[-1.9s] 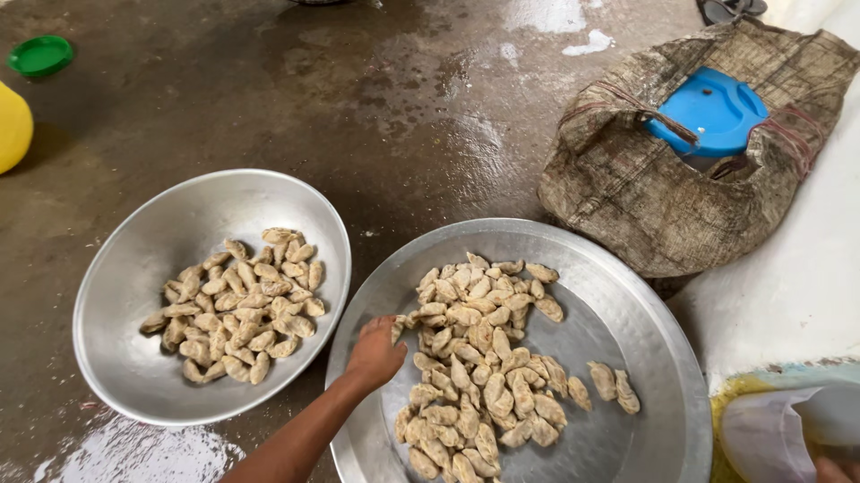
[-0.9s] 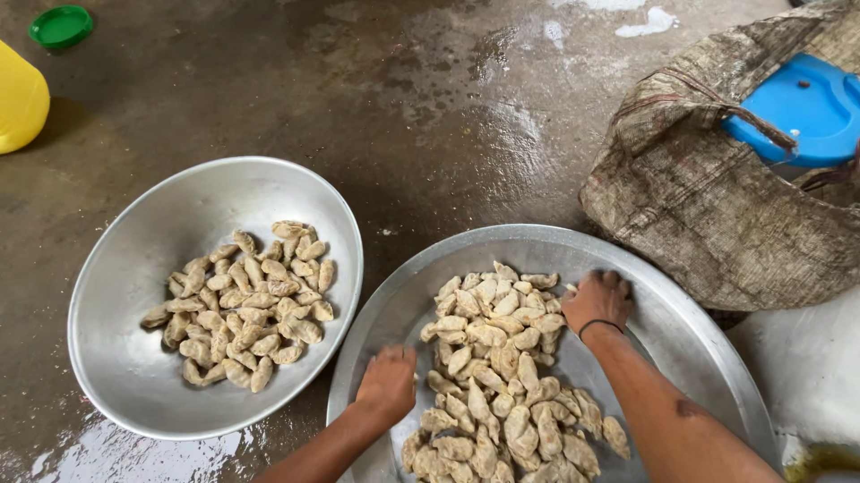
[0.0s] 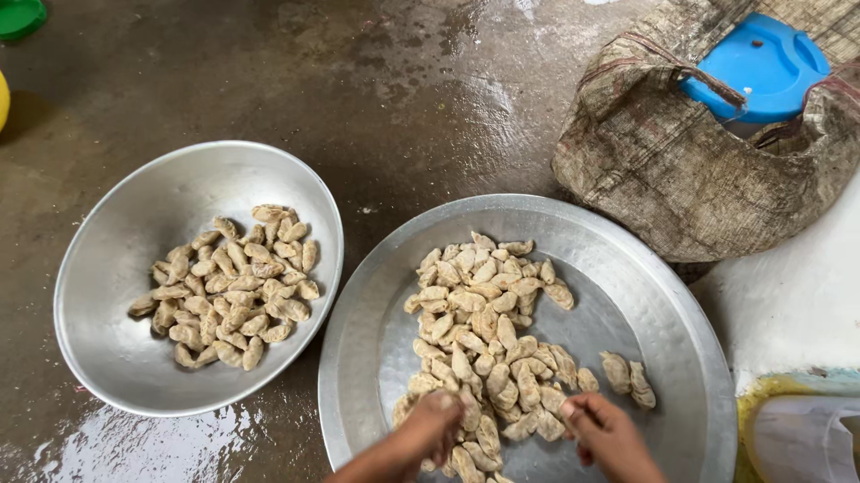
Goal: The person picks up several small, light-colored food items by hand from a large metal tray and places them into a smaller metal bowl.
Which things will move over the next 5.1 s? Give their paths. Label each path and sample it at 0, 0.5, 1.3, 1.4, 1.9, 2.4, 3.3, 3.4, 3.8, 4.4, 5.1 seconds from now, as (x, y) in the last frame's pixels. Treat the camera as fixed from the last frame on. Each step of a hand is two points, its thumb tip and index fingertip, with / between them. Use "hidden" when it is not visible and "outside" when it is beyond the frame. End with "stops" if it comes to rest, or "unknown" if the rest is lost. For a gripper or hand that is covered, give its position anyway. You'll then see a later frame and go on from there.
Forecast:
pile of pale dough pieces: (484, 356) (484, 356) (481, 338) (471, 333) (480, 325) (480, 328) (516, 344) (535, 347) (532, 385) (525, 402) (510, 366)
left hand: (466, 402)/(458, 421) (551, 471)/(535, 428) (420, 319)/(391, 285) (422, 318)/(393, 282) (437, 325)/(401, 286) (447, 339)/(408, 290) (482, 366)/(476, 298) (491, 370)/(490, 295) (502, 413)/(543, 359) (486, 356)/(482, 326) (436, 334)/(443, 307)
right hand: (568, 411)/(567, 412) (638, 423)/(645, 414) (422, 268)/(416, 250) (410, 271)/(403, 256) (407, 277)/(412, 272) (413, 285)/(415, 277) (485, 289)/(501, 290) (502, 291)/(515, 289) (554, 403)/(549, 341) (569, 362)/(570, 338) (466, 260)/(453, 244)

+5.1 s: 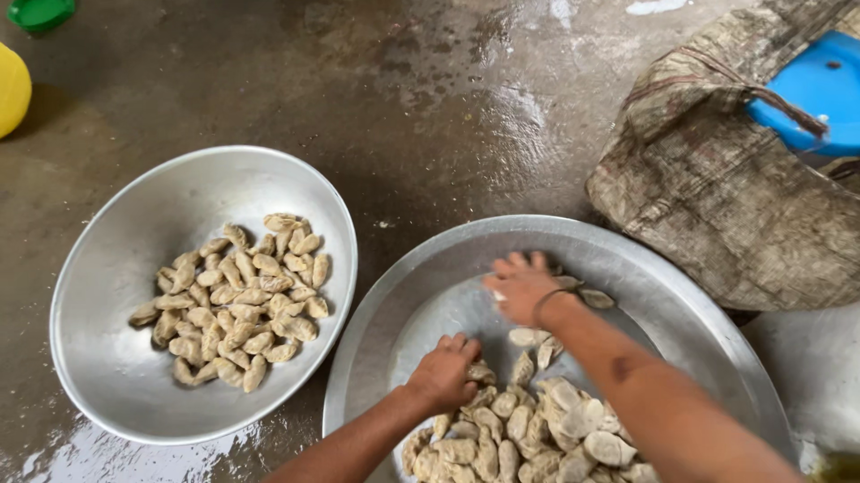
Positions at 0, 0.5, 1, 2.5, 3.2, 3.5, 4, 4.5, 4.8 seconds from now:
handful of pale dough pieces: hidden (506, 342) (525, 330) (334, 319) hidden hidden hidden hidden hidden
left hand: (466, 390)/(474, 357) (491, 357)/(493, 335) (523, 362)/(525, 340) (332, 311)/(336, 296) (447, 405)/(424, 353) (445, 430)/(441, 357) (450, 434)/(447, 383) (464, 409)/(418, 381) (416, 357)/(414, 326)
right hand: (503, 307)/(489, 287) (625, 378)/(616, 352) (617, 403)/(633, 370) (348, 321)/(343, 291) (442, 331)/(428, 316) (525, 361)/(508, 341) (521, 374)/(513, 364) (451, 328)/(446, 311) (494, 339)/(493, 319)

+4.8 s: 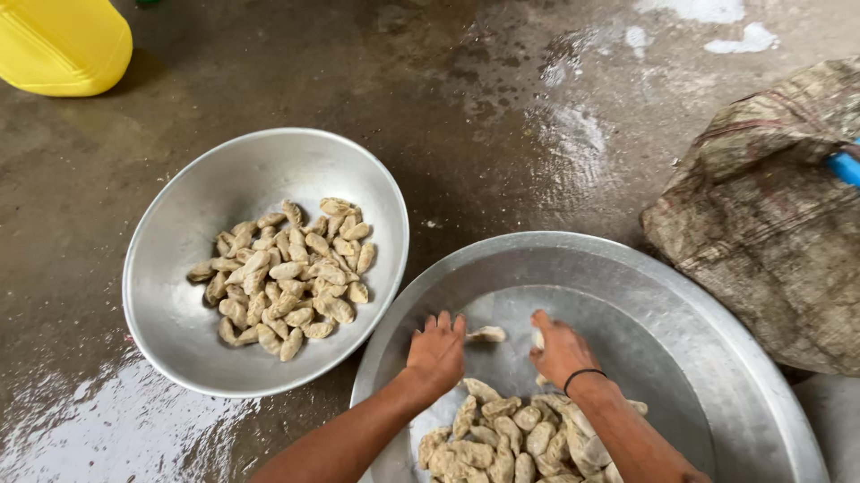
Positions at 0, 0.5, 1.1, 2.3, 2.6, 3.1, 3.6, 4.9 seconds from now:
handful of pale dough pieces: hidden hidden hidden (434, 455) (433, 457) (424, 446) (408, 441) (484, 369)
small bunch of pale dough pieces: hidden hidden hidden (439, 338) (439, 338) (435, 345) (421, 410) (608, 393)
left hand: (453, 353)/(455, 322) (439, 423)/(455, 391) outside/(432, 422) outside/(436, 430) (432, 479)/(435, 440) (437, 461)/(438, 453) (417, 465)/(417, 449) (499, 394)/(491, 383)
right hand: (534, 349)/(535, 329) (457, 366)/(445, 338) (489, 395)/(479, 386) (463, 476)/(451, 440) (466, 475)/(451, 444) (445, 356)/(442, 324) (424, 421)/(420, 405) (603, 414)/(601, 400)

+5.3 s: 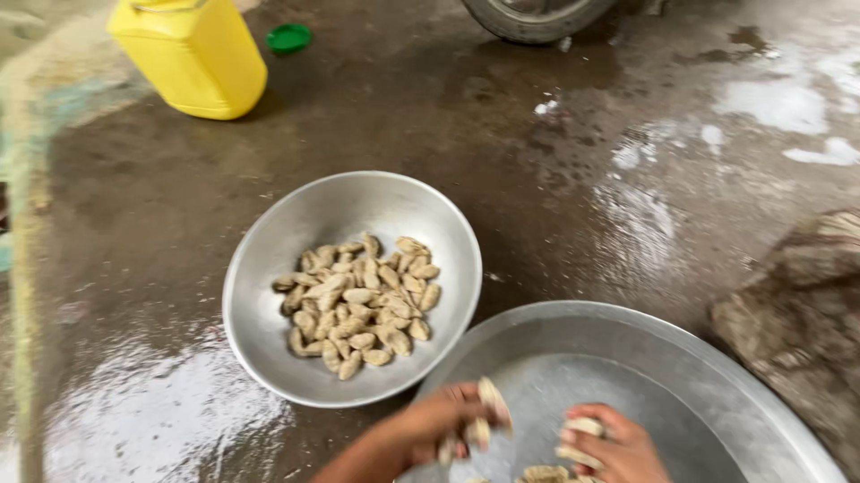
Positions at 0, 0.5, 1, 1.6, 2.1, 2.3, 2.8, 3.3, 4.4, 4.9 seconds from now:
handful of pale dough pieces: (480, 416) (373, 265) hidden hidden hidden hidden hidden hidden hidden hidden
left hand: (484, 414)/(490, 417) (359, 240)/(346, 233) outside outside outside outside outside outside outside outside
right hand: (571, 433)/(571, 419) (490, 320)/(490, 300) outside outside outside outside outside outside outside outside

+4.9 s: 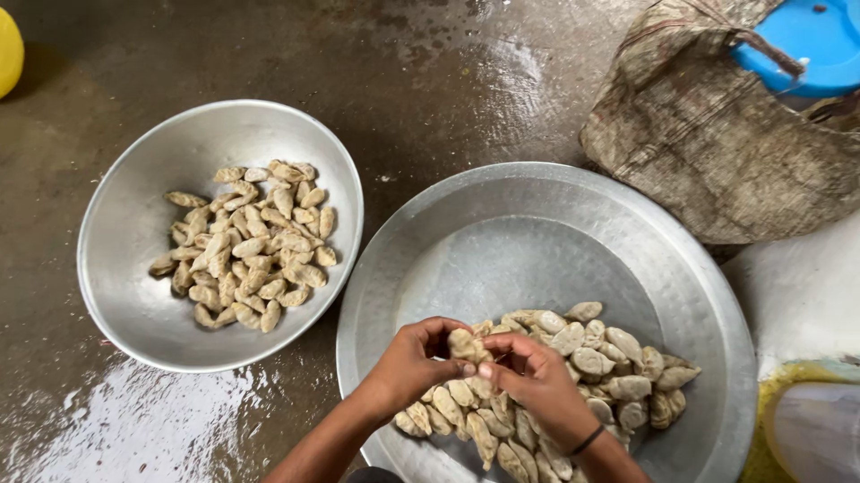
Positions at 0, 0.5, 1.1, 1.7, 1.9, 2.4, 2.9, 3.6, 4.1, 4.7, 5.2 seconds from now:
pale oblong dough piece: (462, 345) (487, 326) (496, 320) (481, 306) (453, 327) hidden hidden hidden hidden hidden hidden
pale oblong dough piece: (480, 354) (509, 341) (521, 337) (517, 325) (490, 320) hidden hidden hidden hidden hidden hidden
pale oblong dough piece: hidden hidden hidden hidden hidden hidden hidden hidden hidden (495, 423) (518, 384)
left hand: (473, 370)/(473, 337) (490, 351)/(495, 326) (503, 336)/(508, 315) (480, 312)/(488, 288) (450, 299)/(468, 298) (226, 259)/(245, 247) (458, 428)/(458, 371) (461, 416)/(458, 382) (466, 420)/(465, 401) (464, 398)/(470, 389) (509, 414)/(509, 383)
right hand: (481, 370)/(479, 347) (511, 355)/(509, 338) (522, 344)/(517, 328) (527, 324)/(520, 300) (502, 327)/(501, 310) (565, 356)/(564, 348) (492, 434)/(491, 409) (475, 445)/(474, 405) (475, 446)/(479, 419) (491, 435)/(498, 413) (521, 386)/(514, 372)

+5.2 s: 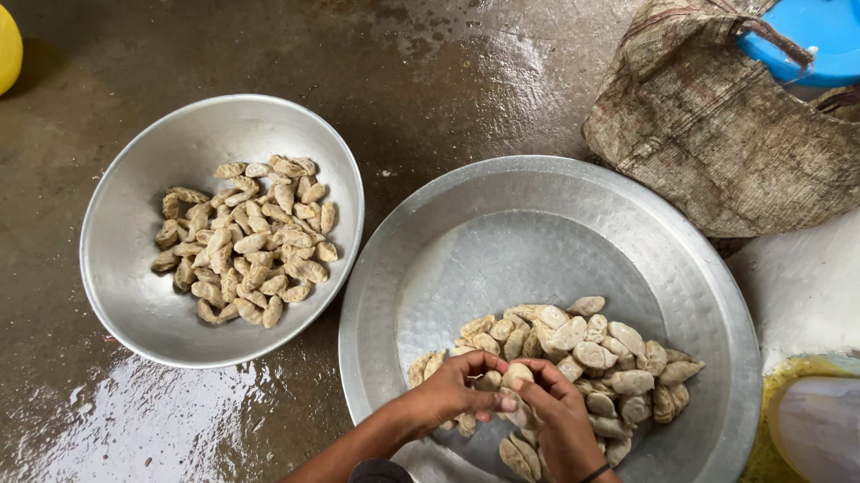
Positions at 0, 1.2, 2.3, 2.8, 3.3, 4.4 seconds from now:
pale oblong dough piece: (489, 384) (530, 368) (497, 372) (226, 271) hidden hidden
pale oblong dough piece: (519, 378) (553, 352) (536, 383) (383, 281) hidden (208, 176)
left hand: (510, 408)/(509, 377) (518, 353)/(518, 337) (499, 350)/(508, 351) (210, 263)/(242, 264) (420, 431)/(425, 398) (428, 391)/(430, 348)
right hand: (521, 380)/(515, 366) (554, 367)/(550, 332) (521, 387)/(529, 373) (390, 291)/(397, 258) (453, 416)/(440, 381) (445, 450)/(424, 411)

